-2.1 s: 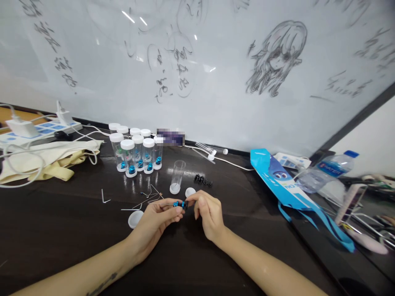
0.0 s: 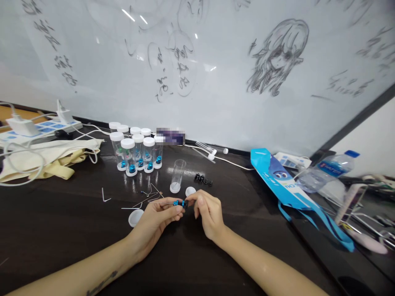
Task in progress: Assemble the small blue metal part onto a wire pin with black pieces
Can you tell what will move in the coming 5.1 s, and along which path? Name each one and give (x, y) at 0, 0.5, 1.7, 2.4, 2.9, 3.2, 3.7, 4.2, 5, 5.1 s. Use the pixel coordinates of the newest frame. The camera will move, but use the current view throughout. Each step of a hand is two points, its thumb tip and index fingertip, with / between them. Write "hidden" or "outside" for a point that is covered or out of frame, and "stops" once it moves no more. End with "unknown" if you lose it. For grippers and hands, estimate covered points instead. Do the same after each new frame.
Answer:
right hand: (200, 198)/(186, 202) (201, 198)/(187, 200) (200, 198)/(186, 203) (201, 198)/(186, 201) (201, 198)/(186, 202) (201, 198)/(187, 203) (184, 205)/(185, 206) (186, 203)/(189, 215) (185, 204)/(187, 212) (185, 207)/(186, 209)

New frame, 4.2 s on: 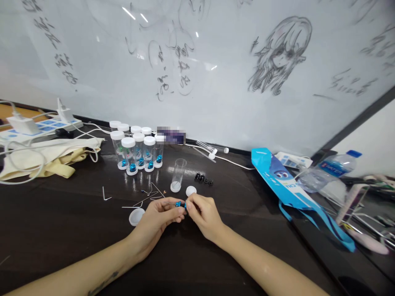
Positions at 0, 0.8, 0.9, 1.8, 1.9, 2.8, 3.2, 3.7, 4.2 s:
left hand: (186, 208)/(186, 203) (185, 206)/(184, 202) (185, 206)/(183, 202) (183, 204)/(184, 205) (183, 204)/(184, 205) (180, 201)/(182, 204) stops
right hand: (187, 202)/(189, 214) (186, 204)/(187, 211) (185, 206)/(186, 208) (186, 206)/(188, 210) (187, 205)/(190, 214) (185, 205)/(186, 212) (183, 209)/(183, 202) (183, 210)/(186, 209) (183, 211)/(186, 209)

